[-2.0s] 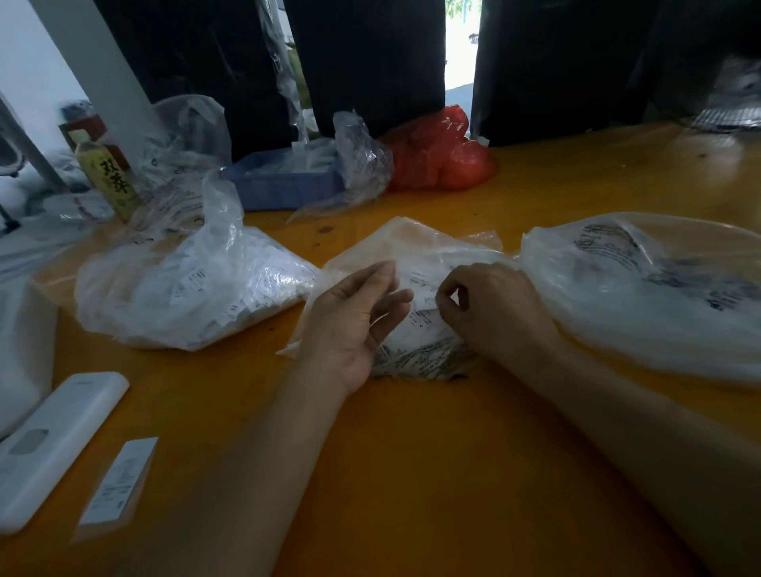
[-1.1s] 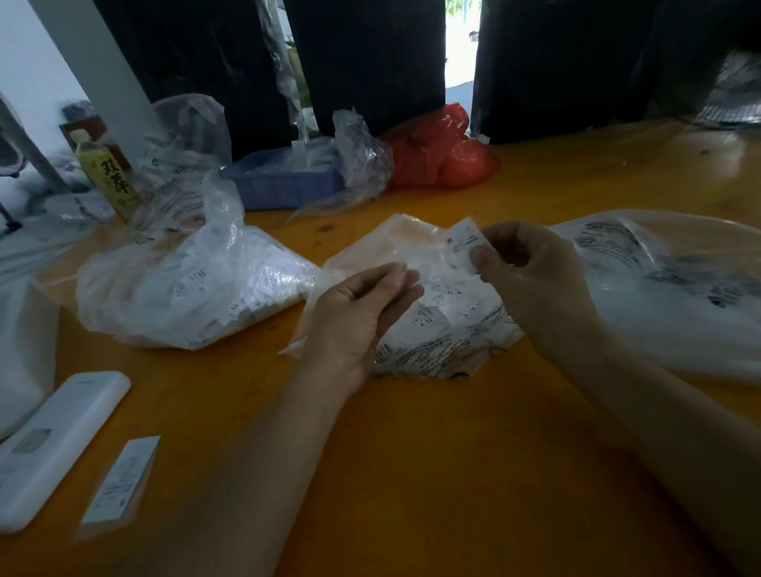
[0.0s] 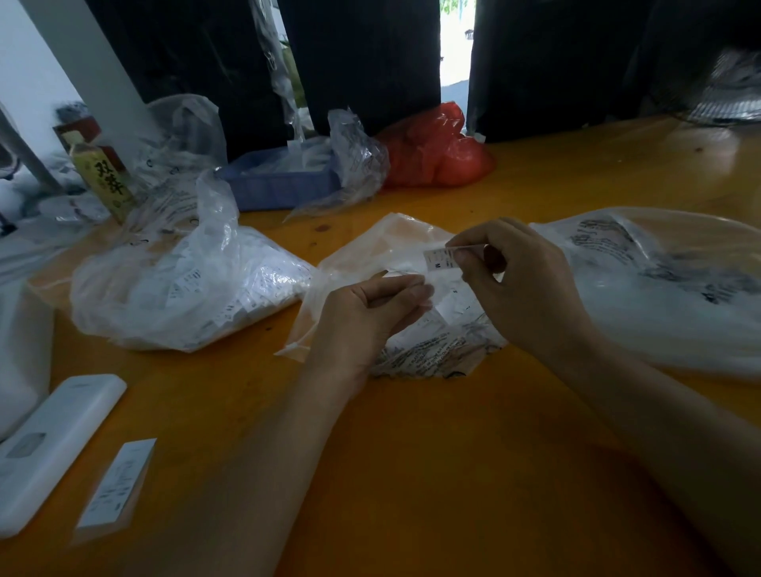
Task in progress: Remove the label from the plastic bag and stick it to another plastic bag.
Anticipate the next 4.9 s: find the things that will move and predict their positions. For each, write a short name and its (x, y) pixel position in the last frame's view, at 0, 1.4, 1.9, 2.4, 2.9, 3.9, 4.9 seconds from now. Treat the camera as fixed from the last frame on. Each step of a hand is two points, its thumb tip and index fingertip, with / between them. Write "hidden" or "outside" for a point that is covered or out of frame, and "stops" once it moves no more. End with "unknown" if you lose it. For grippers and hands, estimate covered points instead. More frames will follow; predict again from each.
small white printed label: (446, 258) (417, 290) (404, 263) hidden hidden hidden hidden
small clear plastic sleeve: (430, 287) (422, 287) (410, 262) hidden hidden hidden hidden
left hand: (429, 287)/(427, 280) (412, 275)/(411, 267) (398, 270)/(393, 246) (179, 279)/(179, 269) (176, 234)/(178, 220) (412, 276)/(416, 271) (399, 287)/(403, 285)
right hand: (461, 250)/(453, 244) (442, 270)/(438, 263) (460, 250)/(460, 244) (599, 285)/(594, 286) (607, 267)/(600, 284) (435, 281)/(439, 290) (437, 305)/(434, 274)

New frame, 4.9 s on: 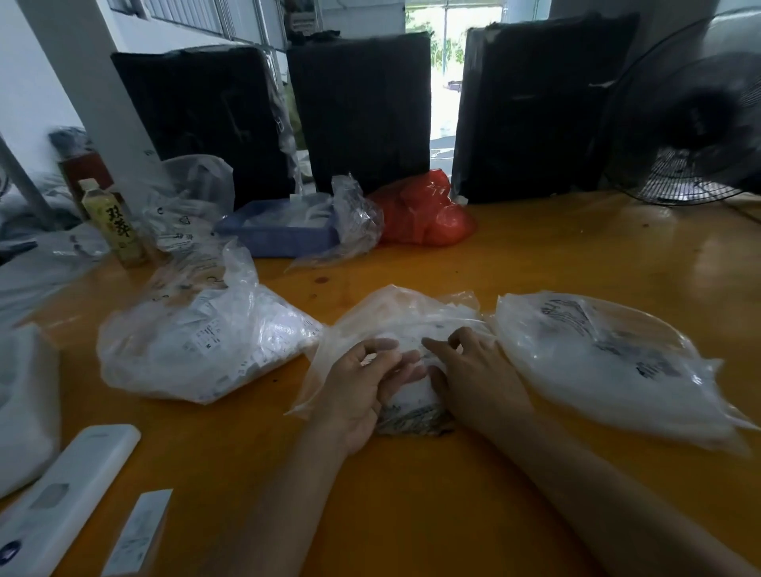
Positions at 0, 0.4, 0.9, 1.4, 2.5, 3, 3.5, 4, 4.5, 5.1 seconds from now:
small white printed label: hidden hidden hidden (454, 327) (431, 353) (429, 357) (413, 356) (414, 345) (406, 345) (408, 352)
small clear plastic sleeve: (410, 351) (413, 352) (404, 340) (415, 343) (426, 364) (419, 364) (415, 359) (420, 346) (414, 344) (414, 352)
left hand: (398, 352)/(400, 349) (398, 350)/(411, 346) (389, 341)/(399, 339) (402, 348)/(401, 342) (429, 366)/(420, 355) (416, 365)/(412, 357) (413, 353)/(407, 345) (407, 352)/(398, 338) (401, 356)/(396, 333) (410, 352)/(403, 333)
right hand: (429, 367)/(426, 337) (424, 375)/(432, 358) (435, 343)/(431, 325) (445, 340)/(451, 314) (441, 345)/(430, 336) (436, 359)/(422, 326) (423, 360)/(416, 351) (446, 340)/(443, 331) (460, 320)/(461, 309) (431, 348)/(436, 333)

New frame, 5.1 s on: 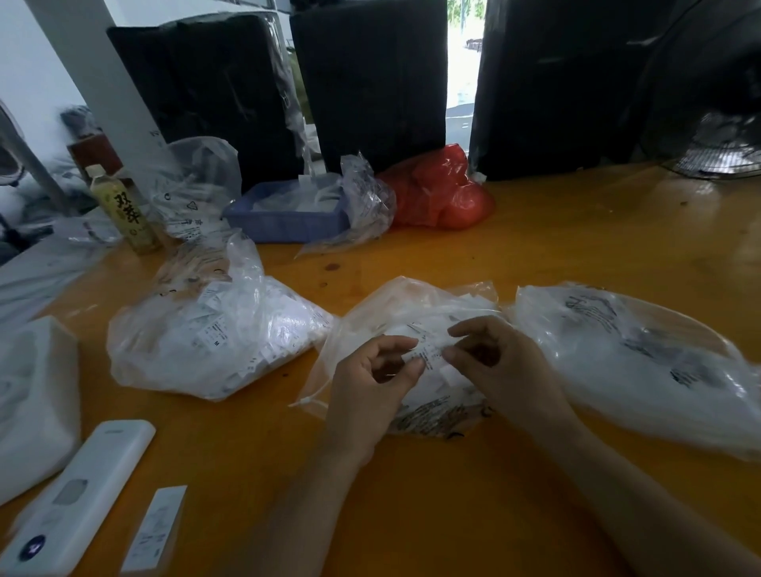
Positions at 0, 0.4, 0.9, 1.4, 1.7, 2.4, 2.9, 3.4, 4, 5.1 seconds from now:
small white printed label: (420, 353) (415, 359) (400, 347) hidden hidden hidden hidden hidden hidden hidden
small clear plastic sleeve: (426, 353) (424, 357) (407, 346) hidden hidden hidden hidden hidden hidden hidden
small clear plastic sleeve: hidden hidden hidden hidden hidden (524, 310) (427, 353) stops
left hand: (422, 353)/(415, 334) (425, 357)/(419, 337) (406, 350)/(401, 328) (204, 316)/(202, 302) (206, 317)/(214, 297) (403, 339)/(419, 339) (427, 339)/(428, 348) (420, 348)/(427, 349) (426, 348)/(429, 349) (416, 348)/(418, 338)
right hand: (444, 349)/(450, 333) (443, 353)/(449, 353) (448, 355)/(465, 368) (579, 339)/(571, 343) (592, 346)/(575, 342) (533, 294)/(537, 296) (437, 354)/(431, 343) (442, 348)/(442, 350) (438, 355)/(440, 357) (439, 357)/(443, 349)

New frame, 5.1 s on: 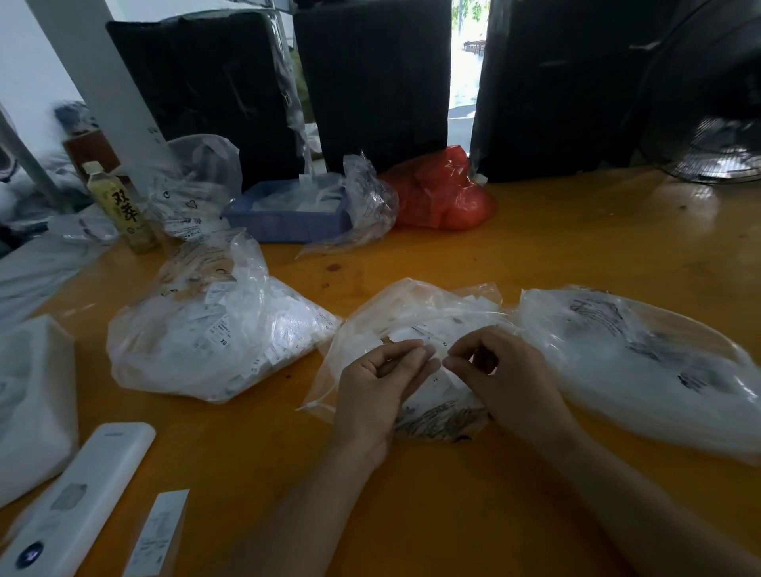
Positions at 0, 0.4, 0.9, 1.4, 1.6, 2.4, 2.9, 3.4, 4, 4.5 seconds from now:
small white printed label: hidden hidden hidden hidden hidden hidden hidden (443, 351) (467, 336) (457, 339)
small clear plastic sleeve: (439, 357) (440, 355) (440, 358) (443, 354) (445, 353) (445, 355) (421, 347) (421, 347) (434, 352) (440, 357)
left hand: (424, 351)/(425, 341) (434, 351)/(429, 341) (434, 355)/(436, 346) (433, 361)/(437, 347) (432, 359)/(438, 347) (436, 358)/(436, 346) (401, 339)/(402, 336) (406, 346)/(403, 335) (421, 352)/(423, 340) (433, 351)/(430, 343)
right hand: (447, 360)/(451, 352) (450, 360)/(452, 351) (444, 365)/(448, 356) (448, 356)/(447, 357) (448, 355)/(452, 358) (461, 342)/(451, 329) (434, 367)/(436, 331) (452, 336)/(450, 337) (481, 336)/(479, 324) (470, 338)/(468, 327)

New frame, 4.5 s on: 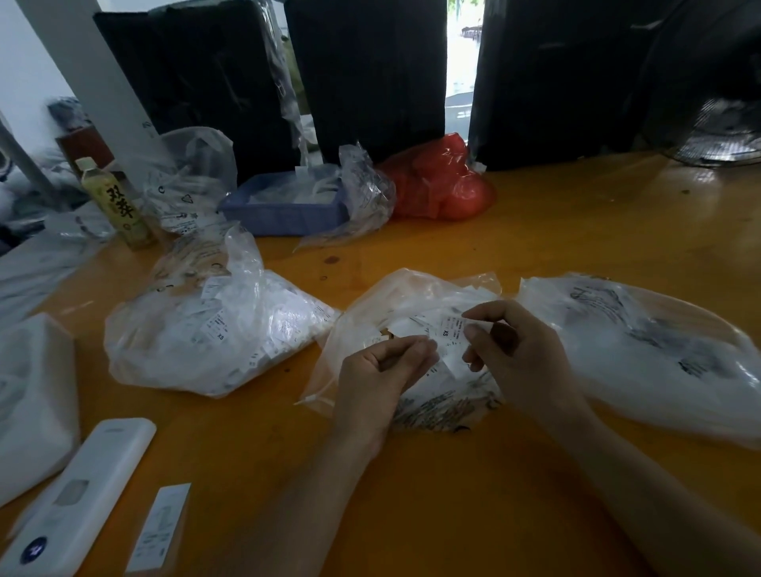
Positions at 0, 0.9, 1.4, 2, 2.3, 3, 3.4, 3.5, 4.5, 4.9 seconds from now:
small white printed label: (455, 328) (442, 349) (429, 357) (382, 306) (191, 300) (204, 321) (213, 335) stops
small clear plastic sleeve: (438, 347) (438, 352) (431, 354) (389, 305) (195, 299) hidden hidden hidden hidden hidden
small clear plastic sleeve: hidden hidden hidden hidden hidden (525, 301) (453, 327) (451, 335) (441, 335) (428, 350)
left hand: (431, 341)/(428, 333) (430, 346)/(428, 332) (425, 338)/(424, 326) (380, 315)/(376, 291) (194, 300)/(188, 280) (205, 305)/(207, 294) (444, 321)/(436, 310) (447, 329)/(441, 322) (420, 338)/(426, 336) (423, 335)/(426, 338)
right hand: (468, 327)/(467, 317) (448, 346)/(451, 317) (442, 358)/(432, 341) (487, 317)/(486, 308) (606, 341)/(586, 343) (533, 285)/(528, 283) (474, 324)/(465, 317) (466, 328)/(460, 321) (464, 323)/(460, 305) (433, 359)/(433, 356)

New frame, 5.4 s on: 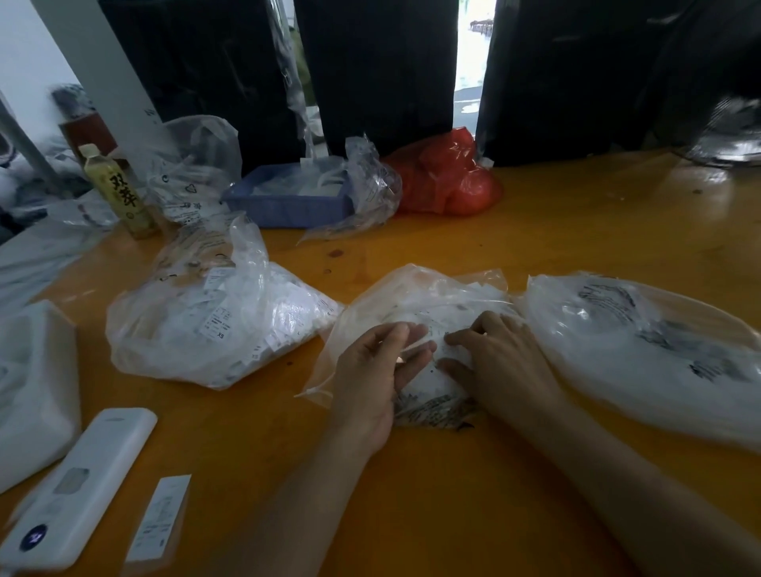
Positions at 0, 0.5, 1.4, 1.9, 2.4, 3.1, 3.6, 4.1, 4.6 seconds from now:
small white printed label: hidden (478, 311) (474, 316) (470, 322) (453, 346) (435, 354) (438, 336) (196, 291) hidden
small clear plastic sleeve: (420, 337) (423, 327) (451, 346) (455, 348) (447, 353) (435, 351) (443, 337) (200, 291) hidden
left hand: (402, 326)/(413, 326) (409, 328)/(409, 314) (443, 345)/(443, 332) (444, 350)/(443, 336) (433, 349)/(436, 339) (431, 341)/(436, 331) (430, 338)/(427, 319) (190, 294)/(186, 276) (208, 279)/(210, 263)
right hand: (438, 356)/(446, 328) (464, 310)/(480, 321) (483, 309)/(478, 304) (473, 316)/(470, 309) (462, 330)/(453, 320) (443, 351)/(438, 341) (463, 332)/(458, 325) (611, 339)/(595, 349) (556, 288)/(548, 293)

